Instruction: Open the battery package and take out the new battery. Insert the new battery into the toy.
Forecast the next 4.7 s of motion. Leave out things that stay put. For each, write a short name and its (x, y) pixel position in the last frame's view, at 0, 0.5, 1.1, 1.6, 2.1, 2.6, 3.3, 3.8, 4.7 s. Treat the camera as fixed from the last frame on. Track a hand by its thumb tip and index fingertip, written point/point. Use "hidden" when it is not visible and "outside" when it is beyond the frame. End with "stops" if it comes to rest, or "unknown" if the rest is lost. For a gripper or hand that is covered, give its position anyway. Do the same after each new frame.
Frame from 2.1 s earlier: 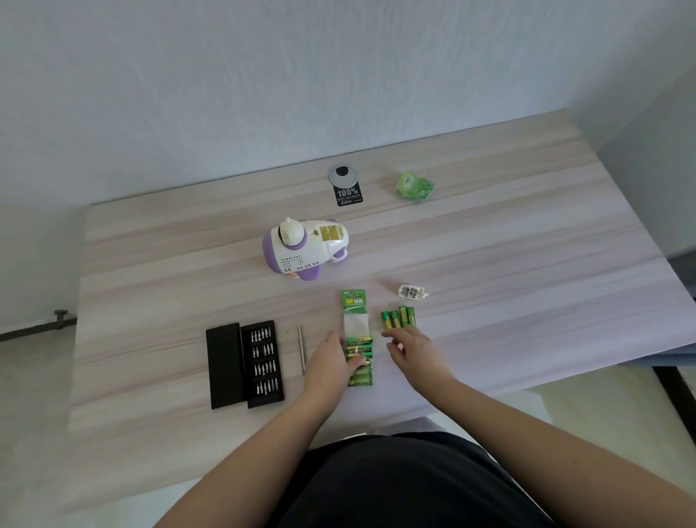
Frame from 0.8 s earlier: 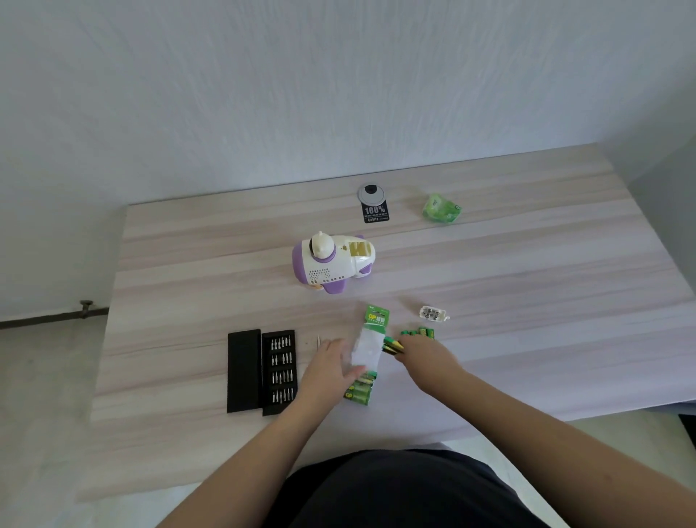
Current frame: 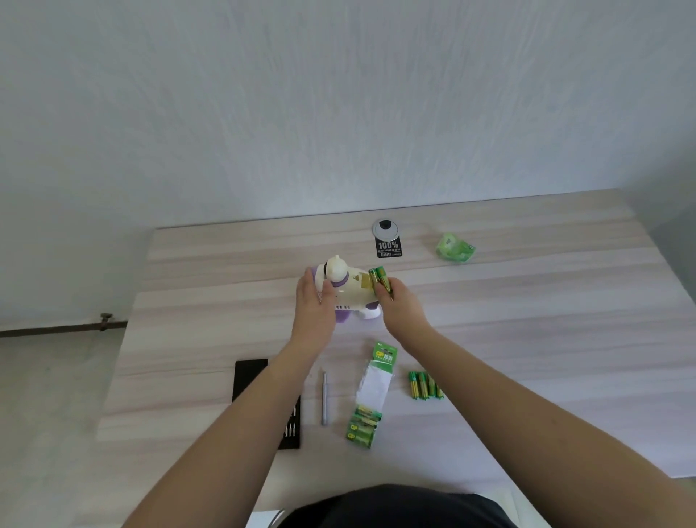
white and purple toy airplane: (348, 288) (345, 294) (337, 297) (333, 292) stops
green AA battery: (383, 279) (374, 317) (348, 334) (359, 331) (317, 340) (319, 326) (336, 325) (340, 324) (351, 320)
green AA battery: (375, 281) (365, 320) (338, 336) (349, 334) (304, 344) (274, 346) (283, 322) (288, 329) (319, 326)
left hand: (326, 282)/(310, 268) (326, 268)/(326, 253) (318, 268)/(313, 255) (275, 303)/(274, 291) (303, 344)/(300, 330) (266, 334)/(263, 312) (274, 324)/(297, 318) (273, 323)/(299, 319) (313, 317)/(321, 306)
right hand: (380, 284)/(375, 287) (367, 320)/(362, 311) (342, 336)/(329, 329) (352, 335)/(342, 343) (309, 350)/(297, 353) (320, 338)/(309, 307) (334, 329)/(320, 322) (332, 339)/(329, 317) (351, 328)/(341, 313)

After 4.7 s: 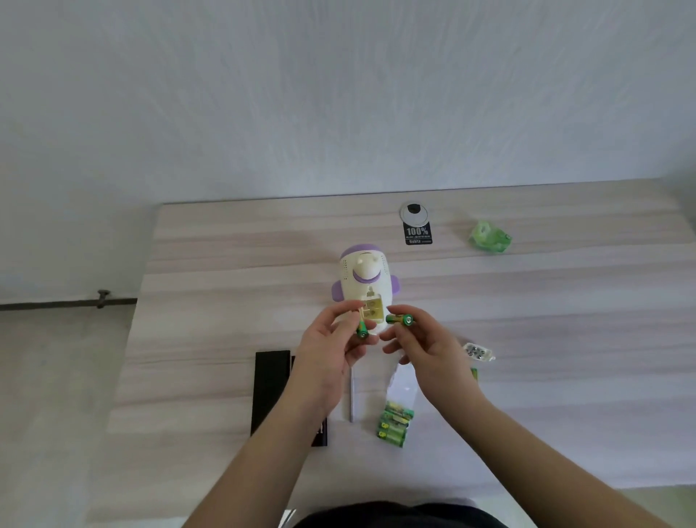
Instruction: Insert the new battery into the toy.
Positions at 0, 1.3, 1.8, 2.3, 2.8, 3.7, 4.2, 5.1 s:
green AA battery: (399, 319) (398, 308) (395, 314) (395, 299) (387, 297) (378, 304) stops
green AA battery: (362, 324) (369, 306) stops
left hand: (356, 315)/(363, 302) (374, 310)/(370, 297) (372, 309)/(367, 296) (372, 309)/(367, 298) (367, 310)/(364, 295) (370, 317)/(364, 295) (361, 327)/(364, 304) (396, 425)/(381, 401)
right hand: (398, 327)/(388, 312) (393, 309)/(386, 300) (390, 305)/(394, 304) (390, 305)/(388, 296) (385, 303)/(389, 292) (383, 309)/(382, 297) (390, 319)/(383, 303) (415, 411)/(408, 402)

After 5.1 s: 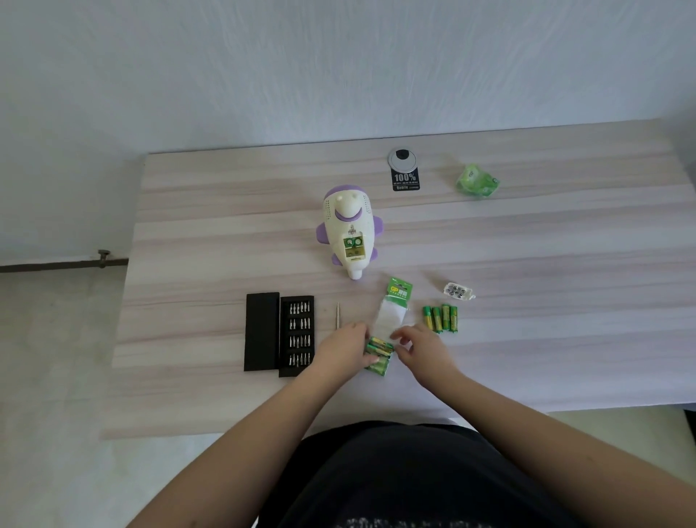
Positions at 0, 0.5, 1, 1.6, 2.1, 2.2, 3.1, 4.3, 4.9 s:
green AA battery: (382, 345) (381, 345) (381, 344) (416, 320) (395, 277) (383, 273) (361, 261) (365, 246) (361, 252)
green AA battery: (380, 352) (380, 353) (375, 349) (409, 322) (382, 279) (370, 275) (345, 263) (351, 250) (350, 252)
left hand: (378, 356)/(365, 337) (376, 356)/(363, 337) (375, 357)/(365, 335) (377, 357)/(364, 338) (368, 287)/(366, 275) (370, 279)/(368, 260) (356, 270)/(349, 255) (352, 253)/(349, 246) (356, 253)/(348, 246)
right hand: (396, 344)/(390, 337) (390, 344)/(387, 339) (379, 349)/(389, 341) (411, 326)/(410, 336) (385, 292)/(384, 291) (373, 288)/(372, 284) (350, 273)/(350, 266) (365, 253)/(364, 241) (365, 259)/(363, 243)

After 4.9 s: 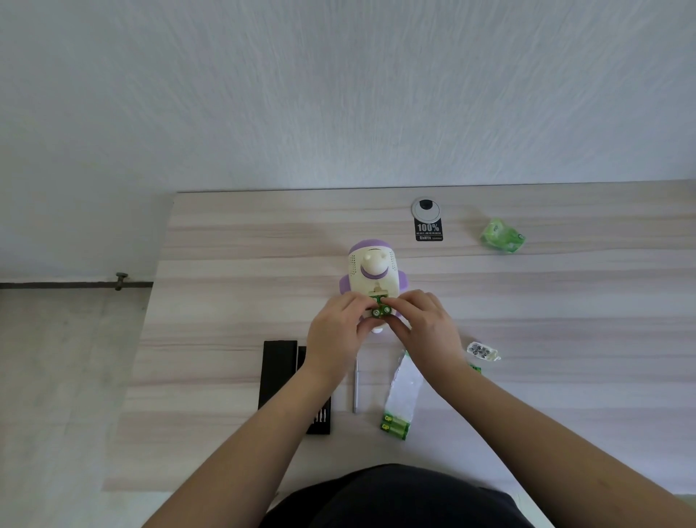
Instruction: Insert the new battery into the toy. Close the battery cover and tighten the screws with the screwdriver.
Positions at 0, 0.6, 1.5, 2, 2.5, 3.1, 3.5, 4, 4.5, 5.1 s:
white and purple toy airplane: (374, 278) (374, 278) (376, 290) (380, 286) (384, 289) (389, 291) (393, 292) (393, 309) stops
white battery cover: (483, 352) (483, 352) (483, 352) (483, 352) (477, 345) (441, 327) (431, 315) (420, 306) (411, 294) (417, 271)
left hand: (382, 314)/(374, 305) (376, 323)/(360, 292) (379, 321)/(376, 240) (381, 320)/(383, 269) (378, 318)/(380, 274) (396, 315)/(383, 272) (389, 311)/(386, 263) (398, 280)/(402, 277) (406, 294)/(407, 284) (417, 276)/(415, 251)
right hand: (389, 317)/(388, 301) (390, 320)/(402, 287) (395, 291)/(388, 265) (462, 315)/(452, 309) (468, 351)/(470, 336) (438, 317)/(425, 306) (433, 304)/(431, 302) (422, 296)/(422, 296) (418, 291)/(414, 286) (424, 280)/(429, 272)

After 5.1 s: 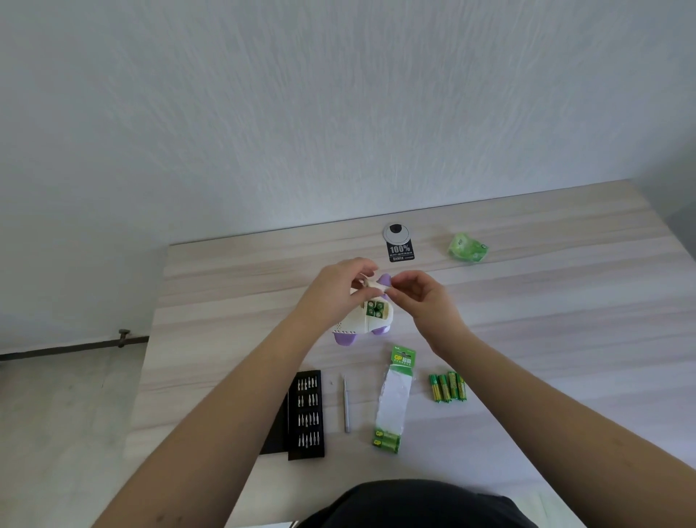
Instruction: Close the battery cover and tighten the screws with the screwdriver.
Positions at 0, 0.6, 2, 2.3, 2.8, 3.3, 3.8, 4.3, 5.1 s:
white battery cover: (376, 284) (375, 296) (378, 307) stops
left hand: (380, 289)/(378, 268) (375, 300)/(380, 281) (382, 313)/(383, 297) (380, 313)/(382, 295) (385, 319)/(382, 300) (375, 312)/(378, 295) (372, 308)/(374, 293) (372, 312)/(374, 295) (376, 312)/(378, 296)
right hand: (388, 292)/(392, 285) (409, 305)/(402, 293) (397, 316)/(385, 304) (396, 311)/(386, 304) (381, 312)/(388, 304) (383, 314)/(387, 305) (386, 317)/(387, 305) (394, 315)/(386, 304) (396, 314)/(385, 303)

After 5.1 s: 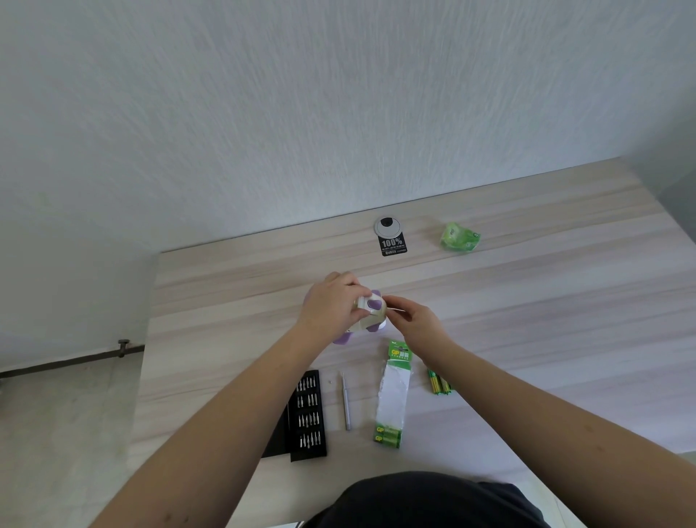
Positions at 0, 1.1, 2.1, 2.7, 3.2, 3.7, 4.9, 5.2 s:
white and purple toy airplane: (359, 322) (356, 321) (348, 314) stops
left hand: (369, 308)/(370, 292) (377, 311)/(370, 295) (350, 298)/(345, 283) (353, 301)/(344, 287) (352, 298)/(344, 288) (339, 285)/(343, 288) (344, 292)/(341, 288) (344, 293)/(342, 289)
right hand: (389, 310)/(377, 299) (362, 297)/(368, 305) (361, 301)/(371, 295) (359, 304)/(372, 299) (363, 294)/(371, 297) (361, 296)/(372, 298) (348, 298)/(364, 304) (348, 302)/(364, 304)

